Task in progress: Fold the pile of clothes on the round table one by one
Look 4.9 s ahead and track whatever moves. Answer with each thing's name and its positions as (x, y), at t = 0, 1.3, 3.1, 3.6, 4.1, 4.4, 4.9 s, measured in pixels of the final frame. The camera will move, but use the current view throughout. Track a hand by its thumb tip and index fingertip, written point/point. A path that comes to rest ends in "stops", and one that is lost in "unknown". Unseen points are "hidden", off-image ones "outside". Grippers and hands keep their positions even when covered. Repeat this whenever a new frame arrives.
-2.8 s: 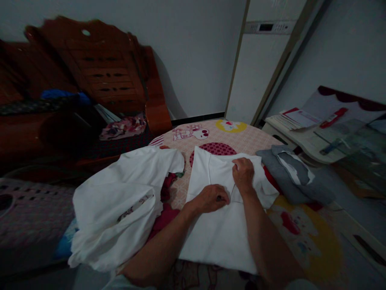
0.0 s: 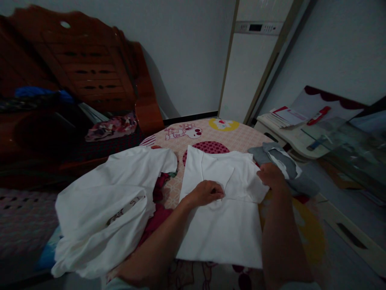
left hand: (223, 196)/(222, 198) (223, 183)/(223, 179) (214, 179)/(218, 179) (214, 180)/(218, 179) (214, 180)/(218, 179) (213, 180)/(218, 177) (220, 188)/(223, 176)
right hand: (260, 172)/(258, 174) (255, 155)/(251, 152) unknown

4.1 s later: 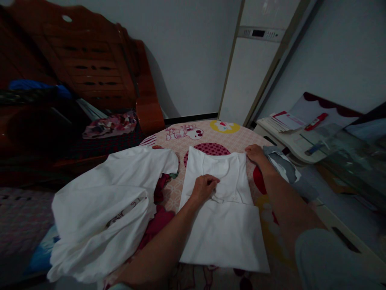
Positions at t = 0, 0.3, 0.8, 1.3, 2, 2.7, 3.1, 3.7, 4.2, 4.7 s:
white T-shirt: (220, 205) (221, 205) (221, 203) (220, 205) (219, 205) (219, 202) (219, 203) (219, 207) (219, 196) (218, 185)
left hand: (215, 182)/(219, 182) (215, 183)/(219, 180) (221, 190)/(224, 178) (221, 191)/(225, 181) (207, 177)/(210, 176) (201, 206)/(201, 196) (205, 207)/(207, 200) (204, 221)/(210, 220) (202, 172)/(206, 169) (202, 152)/(205, 149)

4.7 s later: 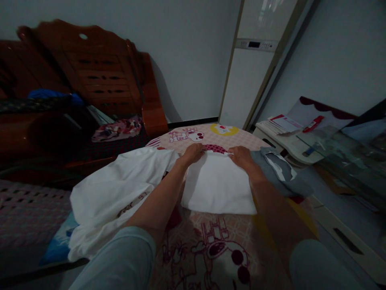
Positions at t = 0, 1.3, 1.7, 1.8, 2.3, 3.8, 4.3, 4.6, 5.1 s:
left hand: (202, 152)/(205, 150) (183, 191)/(186, 183) (190, 189)/(191, 178) (190, 187)/(192, 178) (187, 188)/(190, 181) unknown
right hand: (230, 155)/(228, 154) (251, 192)/(251, 189) (249, 195)/(248, 194) (248, 195)/(250, 199) (249, 199)/(249, 192) (239, 161)/(240, 158) (239, 156)/(240, 155) (250, 169)/(250, 169) (247, 190)/(245, 187)

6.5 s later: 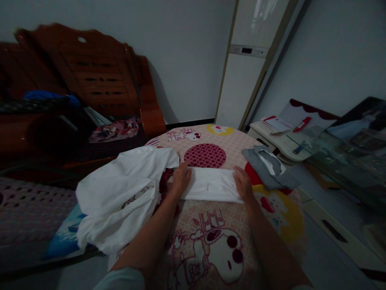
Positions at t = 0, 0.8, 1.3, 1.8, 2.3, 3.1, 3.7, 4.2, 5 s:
white T-shirt: (212, 184) (212, 184) (219, 185) (277, 161) (270, 168) stops
white T-shirt with dark print: (121, 193) (121, 193) (121, 193) (121, 193) (121, 193) (118, 190) (159, 184) (205, 178) (203, 176)
left hand: (190, 169)/(192, 162) (189, 179)/(186, 177) (197, 173)/(193, 169) (253, 140)/(257, 134) (225, 186)/(229, 177) (150, 186)/(154, 177) (217, 175)/(221, 170) (201, 184)/(202, 172) (201, 187)/(208, 176)
right hand: (235, 174)/(232, 169) (239, 185)/(245, 189) (249, 186)/(253, 192) (296, 181)/(297, 188) (280, 183)/(275, 190) (224, 174)/(226, 181) (206, 184)/(204, 180) (241, 170)/(237, 170) (227, 174)/(230, 170)

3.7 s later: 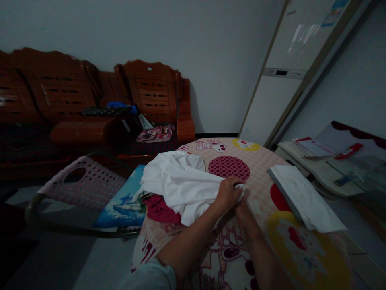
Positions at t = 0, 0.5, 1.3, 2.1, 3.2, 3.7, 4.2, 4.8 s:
white T-shirt with dark print: (188, 185) (229, 188) (227, 186) (222, 183) (230, 184) (231, 187) (231, 188) (233, 201)
left hand: (242, 188)/(246, 184) (224, 194)/(226, 183) (223, 197)/(232, 188) (214, 177)/(212, 180) (225, 188)/(229, 181) (200, 163)/(198, 164) (201, 170)/(202, 168) (247, 207)/(249, 209)
right hand: (229, 195)/(228, 191) (267, 189)/(262, 189) (252, 190)/(255, 186) (247, 195)/(249, 189) (277, 199)/(277, 201) (283, 199)/(284, 199) (282, 198)/(284, 196) (250, 223)/(248, 221)

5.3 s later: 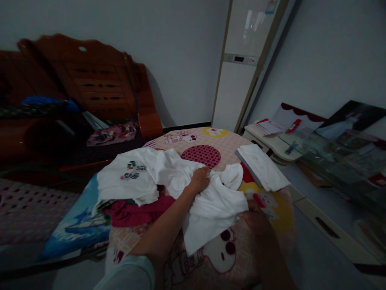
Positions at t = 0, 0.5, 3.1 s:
left hand: (207, 180)/(212, 173) (210, 177)/(211, 174) (189, 182)/(191, 171)

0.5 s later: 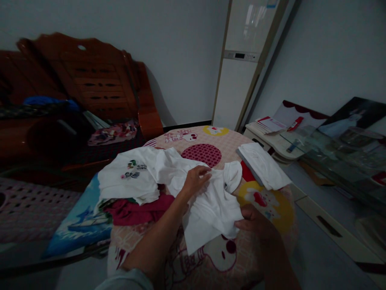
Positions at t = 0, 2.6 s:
left hand: (210, 176)/(211, 173) (189, 181)/(191, 170)

